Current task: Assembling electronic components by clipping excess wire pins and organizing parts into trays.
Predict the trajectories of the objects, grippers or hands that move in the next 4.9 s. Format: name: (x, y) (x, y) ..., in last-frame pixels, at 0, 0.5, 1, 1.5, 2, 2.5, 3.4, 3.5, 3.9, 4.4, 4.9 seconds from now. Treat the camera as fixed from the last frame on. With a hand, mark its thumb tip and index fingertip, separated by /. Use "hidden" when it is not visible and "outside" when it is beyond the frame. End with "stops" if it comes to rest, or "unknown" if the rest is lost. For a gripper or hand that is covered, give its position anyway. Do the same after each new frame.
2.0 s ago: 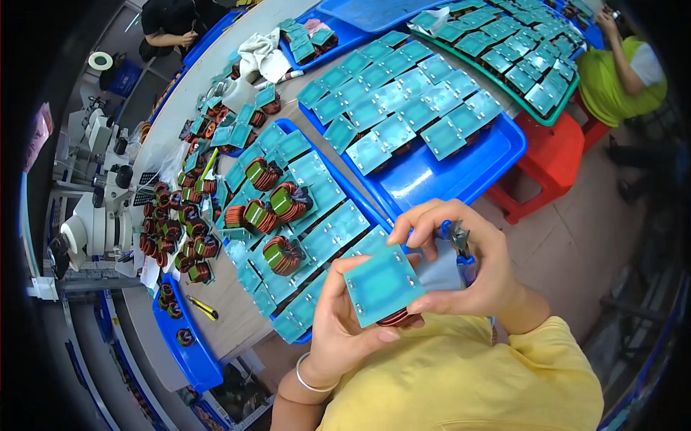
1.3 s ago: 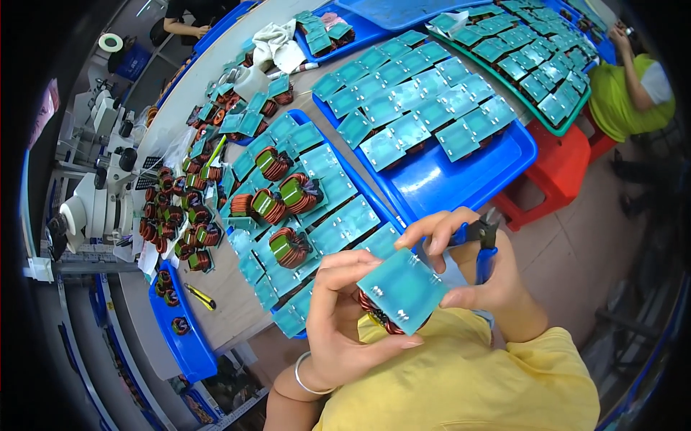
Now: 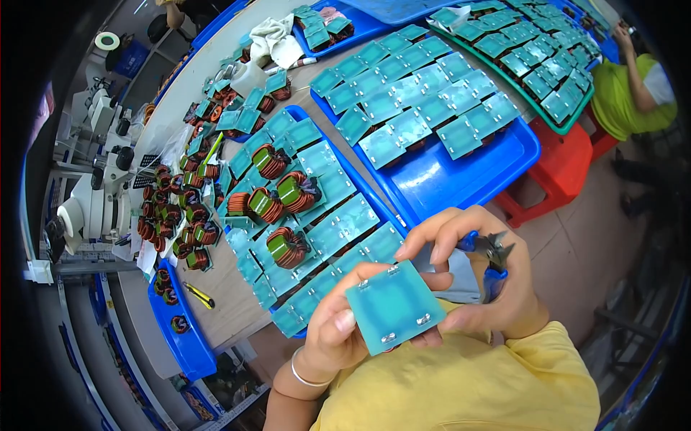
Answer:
blue-handled wire cutters: (493, 259) (499, 266) (475, 273) (474, 307) (459, 378) (460, 371) (434, 317) (440, 319) (461, 323) (475, 311) (472, 297)
teal board with copper coil: (395, 307) (398, 304) (360, 273) (302, 294) (309, 310) (317, 310) (360, 307) (366, 311) (396, 321) (445, 291) (439, 281)
left hand: (345, 314)/(402, 264) (349, 305)/(408, 264) (370, 321)/(361, 220) (265, 342)/(316, 231) (252, 330)/(347, 254) (270, 327)/(351, 248) (412, 339)/(338, 264) (419, 341)/(347, 269) (439, 349)/(381, 279) (457, 301)/(450, 275) (451, 292)/(443, 270)
right hand: (431, 343)/(438, 251) (419, 349)/(449, 262) (389, 311)/(419, 251) (354, 344)/(373, 275) (347, 383)/(367, 343) (362, 374)/(371, 341) (424, 342)/(454, 293) (430, 342)/(460, 294) (451, 341)/(480, 303) (468, 318)/(475, 320) (461, 305)/(479, 307)

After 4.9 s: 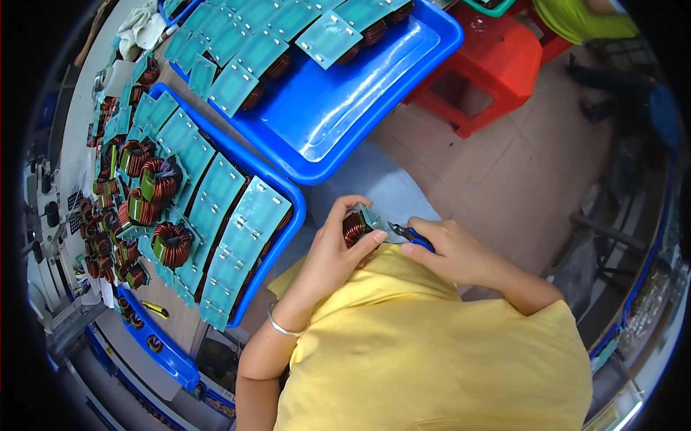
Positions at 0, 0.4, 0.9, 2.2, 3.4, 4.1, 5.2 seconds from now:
blue-handled wire cutters: (412, 236) (407, 250) (405, 249) (410, 233) (412, 233) (413, 236) (406, 237)
teal board with copper coil: (364, 224) (365, 233) (366, 232) (364, 243) (362, 237) (365, 251) (365, 252)
left hand: (383, 236)/(368, 209) (388, 258)/(366, 208) (387, 256)/(371, 210) (382, 273)/(365, 219) (377, 260)/(363, 214) (378, 281)/(366, 221) (382, 285)/(367, 223)
right hand: (398, 249)/(426, 245) (397, 274)/(423, 247) (399, 270)/(418, 250) (398, 254)/(424, 230) (400, 253)/(426, 235) (404, 258)/(427, 232) (395, 259)/(419, 231)

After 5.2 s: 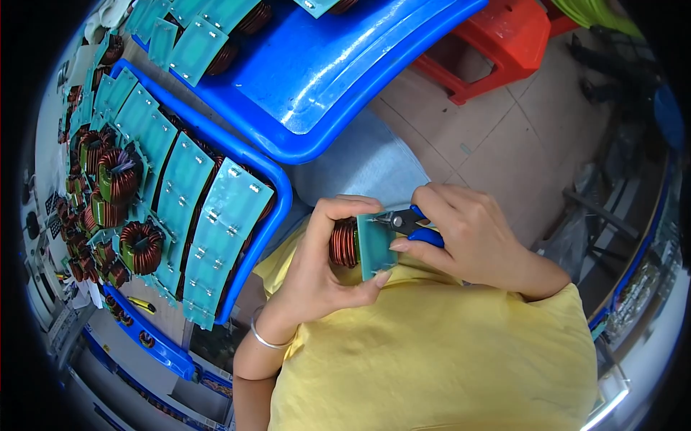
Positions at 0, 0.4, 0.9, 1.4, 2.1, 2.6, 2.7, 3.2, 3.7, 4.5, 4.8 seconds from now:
blue-handled wire cutters: (412, 223) (407, 217) (410, 267) (288, 53) (316, 81) (306, 152) (289, 137) (348, 195) (390, 216) (383, 295) (406, 274)
teal board with copper coil: (367, 244) (369, 229) (373, 264) (266, 25) (279, 22) stops
teal board with copper coil: (118, 175) (118, 175) (118, 175) (118, 175) (147, 297) (199, 298) (204, 300) (227, 278) (203, 275) (251, 316) (301, 288)
left hand: (385, 278)/(369, 208) (387, 256)/(368, 204) (392, 277)/(383, 207) (144, 228)/(94, 203) (137, 362)/(167, 213) (170, 362)/(252, 205) (169, 357)/(254, 191) (253, 336)/(242, 191) (212, 342)/(222, 177) (348, 327)/(228, 234) (376, 313)/(290, 221)
right hand: (399, 248)/(428, 216) (395, 235)/(417, 223) (397, 277)/(364, 240) (339, 62)/(260, 27) (273, 196)/(219, 74) (267, 305)/(216, 179) (248, 314)/(210, 166) (273, 326)/(214, 156) (371, 274)/(336, 143) (387, 323)/(391, 250) (405, 308)/(420, 237)

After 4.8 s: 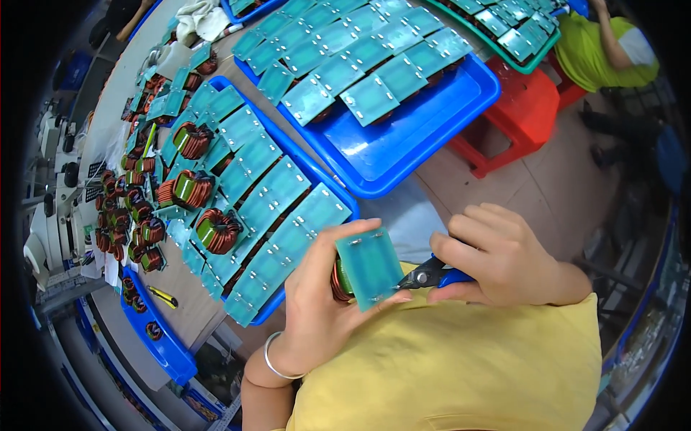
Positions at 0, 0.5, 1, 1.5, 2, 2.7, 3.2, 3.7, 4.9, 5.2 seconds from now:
blue-handled wire cutters: (434, 275) (449, 283) (445, 269) (439, 267) (426, 258) (430, 265) (428, 276) (426, 275) (341, 146) (348, 148)
teal board with copper coil: (368, 268) (413, 275) (411, 290) (411, 286) (405, 270) (393, 250) (395, 255) (393, 254) (329, 127) (332, 126)
left hand: (413, 299)/(368, 225) (431, 307)/(414, 259) (427, 323)/(420, 259) (429, 313)/(420, 254) (420, 295)/(401, 263) (413, 274)/(398, 243) (418, 289)/(399, 238) (415, 286)/(395, 239) (150, 139)/(142, 115) (163, 125)/(165, 98)
right hand: (432, 301)/(444, 249) (443, 301)/(447, 278) (437, 295)/(454, 253) (431, 295)/(450, 249) (425, 271)/(435, 258) (426, 278)/(437, 259) (421, 297)/(439, 263) (418, 296)/(437, 265) (373, 145)/(345, 125) (380, 155)/(354, 129)

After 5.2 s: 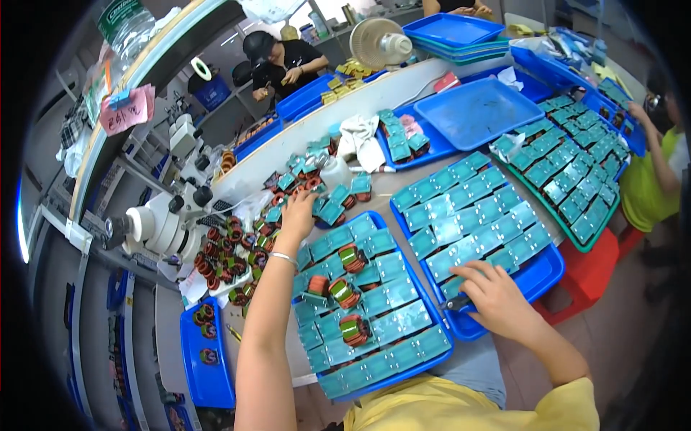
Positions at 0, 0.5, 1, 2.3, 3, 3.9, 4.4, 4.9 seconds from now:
blue-handled wire cutters: (458, 303) (479, 312) (487, 337) (480, 370) (508, 336) (482, 387) (484, 386) (493, 369)
teal board with copper coil: (315, 205) (299, 240) (435, 355) (441, 338) (413, 344) (440, 374) (447, 373) (455, 386)
left hand: (306, 217)/(314, 196) (311, 260)/(300, 226) (422, 385)/(407, 313) (441, 365)/(438, 325) (421, 368)/(430, 316) (461, 399)/(449, 343) (463, 394)/(454, 347) (464, 406)/(467, 358)
right hand: (475, 311)/(467, 292) (461, 332)/(462, 313) (449, 380)/(446, 348) (435, 363)/(462, 344) (509, 352)/(500, 321) (476, 403)/(490, 369) (475, 404)/(493, 370) (483, 388)/(505, 353)

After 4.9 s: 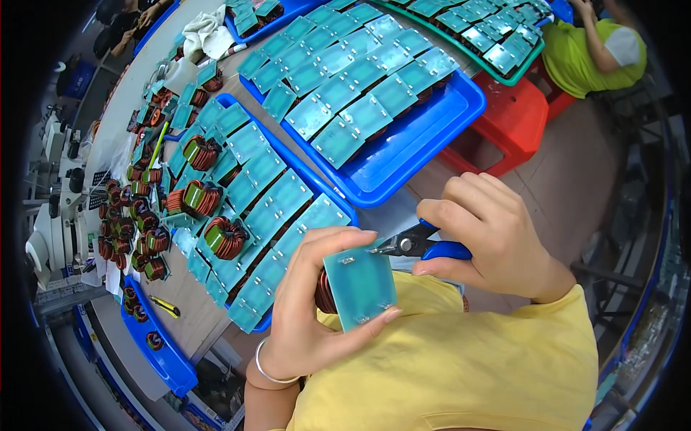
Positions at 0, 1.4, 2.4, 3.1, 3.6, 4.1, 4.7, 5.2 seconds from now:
blue-handled wire cutters: (419, 244) (411, 267) (406, 239) (442, 236) (453, 205) (367, 228) (451, 154) (469, 93)
teal board with copper coil: (360, 286) (354, 254) (367, 275) (344, 266) (322, 249) (324, 260) (401, 160) (454, 90)
left hand: (394, 308)/(364, 234) (385, 291)/(349, 208) (401, 317)/(363, 224) (356, 306)/(341, 203) (265, 215)/(360, 198) (270, 218)/(350, 215) (236, 233)/(281, 191) (207, 165)/(190, 140)
right hand: (415, 275)/(430, 215) (407, 299)/(418, 240) (397, 271)/(412, 213) (421, 272)/(430, 215) (409, 243)/(424, 197) (356, 282)/(338, 215) (410, 191)/(423, 131) (461, 109)/(464, 75)

